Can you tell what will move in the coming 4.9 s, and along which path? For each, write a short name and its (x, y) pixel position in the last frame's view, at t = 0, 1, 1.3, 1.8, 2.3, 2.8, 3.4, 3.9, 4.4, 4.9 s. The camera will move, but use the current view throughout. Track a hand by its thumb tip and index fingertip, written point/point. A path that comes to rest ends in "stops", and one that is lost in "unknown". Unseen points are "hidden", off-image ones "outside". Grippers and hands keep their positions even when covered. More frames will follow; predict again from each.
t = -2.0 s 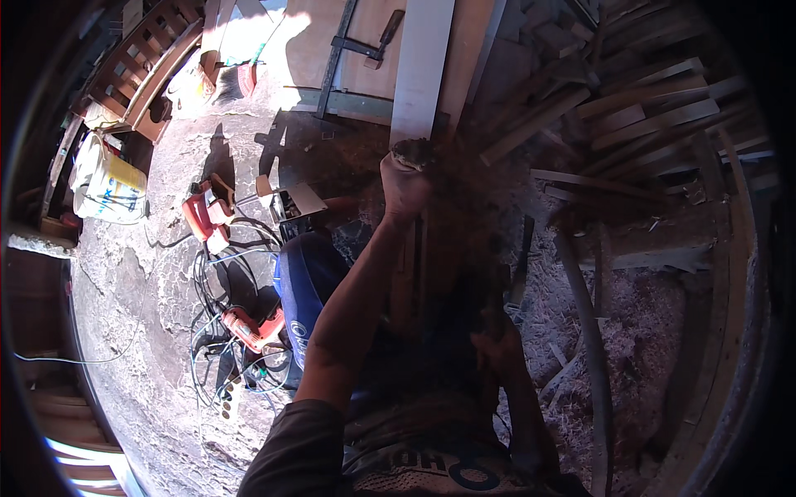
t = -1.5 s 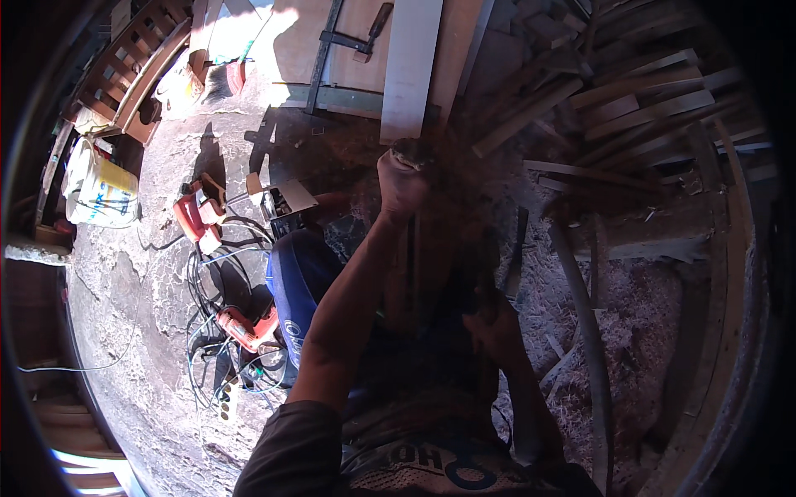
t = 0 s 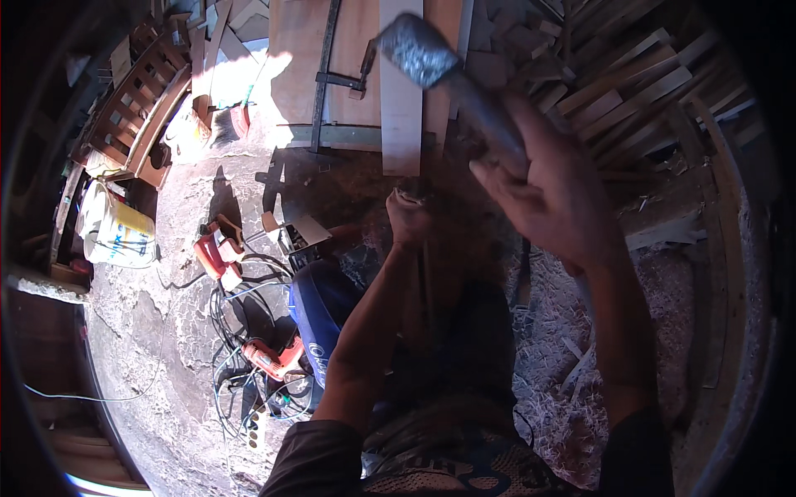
chisel with a dark mushroomed handle: (410, 194) (430, 241) (419, 182) (428, 173) (413, 176) (415, 181) (414, 177) (413, 173) (416, 192) (418, 172)
hatchet with a wooden handle: (479, 112) (477, 236) (515, 274) (522, 321) (511, 324) (504, 310) (456, 206) (483, 90) (578, 106) (603, 103)
left hand: (438, 189)/(435, 185) (452, 221)/(448, 216) (428, 170)/(424, 171) (463, 177)/(456, 173) (439, 166)/(435, 173) (440, 175)/(436, 176) (451, 182)/(446, 180) (436, 170)/(435, 170) (440, 191)/(441, 186) (440, 166)/(440, 169)
right hand: (491, 157)/(494, 90) (490, 262)/(488, 225) (494, 300)/(504, 264) (505, 343)/(515, 318) (494, 345)/(503, 320) (489, 328)/(500, 298) (472, 221)/(465, 180) (472, 158)/(465, 122) (506, 73)/(525, 23) (537, 11)/outside

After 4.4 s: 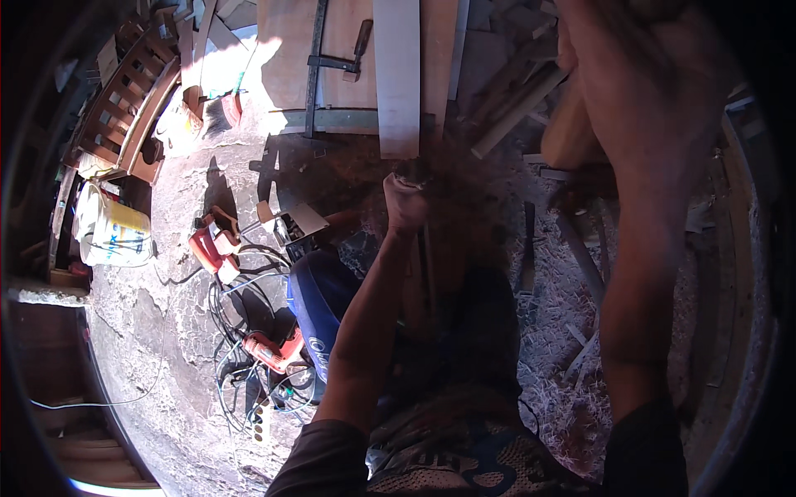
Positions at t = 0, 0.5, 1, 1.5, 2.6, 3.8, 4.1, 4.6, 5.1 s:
chisel with a dark mushroomed handle: (410, 178) (411, 157) (408, 177) (429, 238) (416, 127) (408, 176) (427, 188) (417, 182) (408, 176)
hatchet with a wooden handle: (591, 87) (615, 86) (497, 105) (489, 237) (517, 303) (504, 306) (500, 289) (453, 213) (562, 97)
left hand: (435, 176)/(435, 171) (434, 151)/(434, 153) (424, 173)/(423, 173) (448, 223)/(437, 218) (448, 123)/(438, 134) (435, 174)/(431, 171) (447, 185)/(444, 175) (442, 199)/(443, 179) (432, 174)/(432, 170)
right hand: (510, 49)/outside outside (492, 151)/(503, 94) (493, 270)/(495, 226) (500, 326)/(507, 302) (485, 328)/(495, 302) (486, 308)/(495, 272) (479, 243)/(470, 207) (490, 148)/(517, 63)

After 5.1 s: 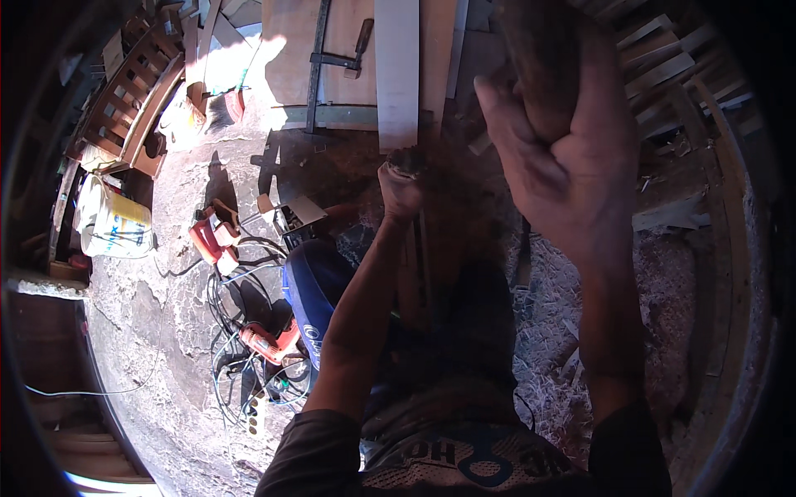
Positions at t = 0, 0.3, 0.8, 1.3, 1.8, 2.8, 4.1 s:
chisel with a dark mushroomed handle: (405, 165) hidden hidden hidden hidden (401, 152) (400, 143)
hatchet with a wooden handle: (545, 75) (444, 190) (461, 164) (446, 190) (455, 199) (664, 21) (501, 245)
left hand: (429, 163)/(429, 160) (432, 177)/(435, 161) (433, 162)/(432, 156) (443, 164)/(440, 152) (447, 172)/(443, 173) (424, 146)/(421, 150) (408, 138)/(405, 145)
right hand: (477, 124)/(500, 44) (468, 213)/(459, 174) (476, 197)/(477, 141) (463, 209)/(460, 160) (479, 212)/(472, 178) (567, 25)/outside (482, 278)/(498, 239)

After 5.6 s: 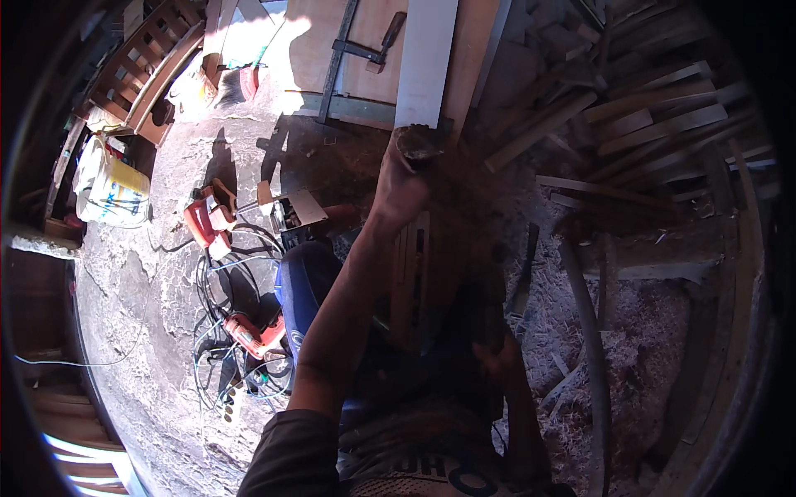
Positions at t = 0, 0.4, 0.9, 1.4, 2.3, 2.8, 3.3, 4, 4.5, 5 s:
chisel with a dark mushroomed handle: (419, 148) (414, 150) (412, 160) (414, 165) (419, 188) (415, 174) (430, 180) (413, 184) (405, 153) (414, 161)
hatchet with a wooden handle: (493, 329) (480, 341) (479, 340) (479, 338) (462, 208) (500, 142) hidden (516, 123) (465, 183) (507, 258)
left hand: (452, 162)/(441, 144) (453, 151)/(439, 144) (446, 154)/(437, 160) (445, 160)/(436, 164) (449, 186)/(443, 173) (442, 179)/(439, 174) (447, 182)/(443, 176) (450, 198)/(448, 192) (431, 157)/(433, 158) (430, 151)/(426, 153)
right hand: (475, 349)/(486, 331) (463, 363)/(478, 340) (462, 363)/(479, 343) (462, 364)/(479, 341) (480, 247)/(481, 200) (502, 198)/(524, 136) unknown

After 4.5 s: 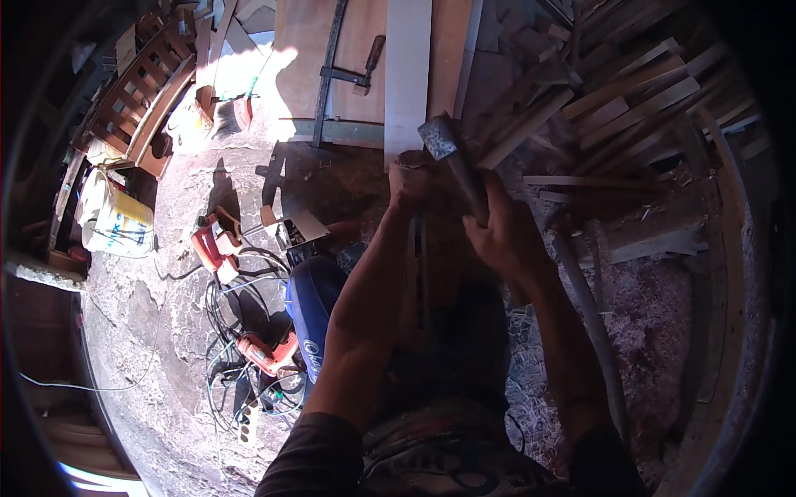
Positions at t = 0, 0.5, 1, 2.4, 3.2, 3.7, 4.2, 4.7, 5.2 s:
chisel with a dark mushroomed handle: (412, 166) (420, 174) (432, 176) hidden (425, 190) (435, 264) (429, 169) (449, 168) (419, 178)
hatchet with a wooden handle: (466, 184) (509, 252) (525, 302) (457, 197) (471, 214) (492, 251) (512, 303) (521, 325) (504, 325)
left hand: (436, 168)/(437, 170) (435, 164)/(431, 167) (463, 178)/(455, 176) (454, 184)/(450, 173) (457, 186)/(454, 178) (454, 242)/(450, 235) (451, 166)/(446, 165) (475, 175)/(469, 175) (451, 169)/(441, 178)
right hand: (475, 222)/(484, 176) (502, 277)/(517, 239) (502, 320)/(514, 295) (481, 225)/(482, 175) (485, 244)/(488, 189) (487, 279)/(498, 238) (496, 329)/(511, 295) (504, 344)/(512, 322) (488, 341)/(495, 324)

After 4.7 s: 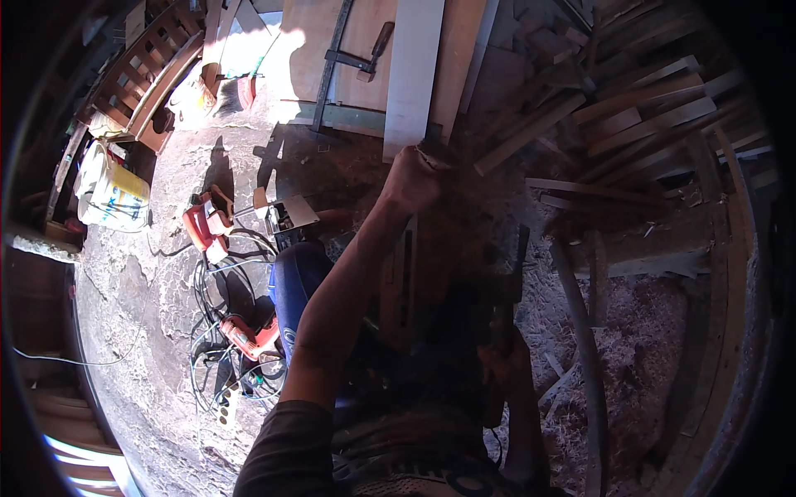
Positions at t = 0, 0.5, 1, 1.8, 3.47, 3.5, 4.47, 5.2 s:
chisel with a dark mushroomed handle: (429, 160) (396, 170) (395, 173) (407, 198) (435, 251) (434, 253) hidden hidden
hatchet with a wooden handle: (501, 329) (483, 328) (480, 321) (496, 280) (495, 275) (495, 277) hidden (498, 295)
chisel with a light wooden handle: (521, 251) (521, 251) (521, 251) (521, 251) (521, 251) (521, 251) (491, 227) (354, 177)
left hand: (457, 169)/(451, 168) (430, 161)/(419, 170) (430, 167)/(419, 174) (438, 198)/(430, 186) (446, 281)/(454, 277) (441, 285)/(447, 281) (480, 246)/(496, 224) (408, 186)/(399, 179)
right hand: (481, 349)/(492, 326) (465, 345)/(474, 326) (462, 346)/(471, 325) (483, 300)/(506, 259) (488, 286)/(496, 281) (490, 290)/(499, 284) (498, 274)/(500, 262) (488, 302)/(491, 295)

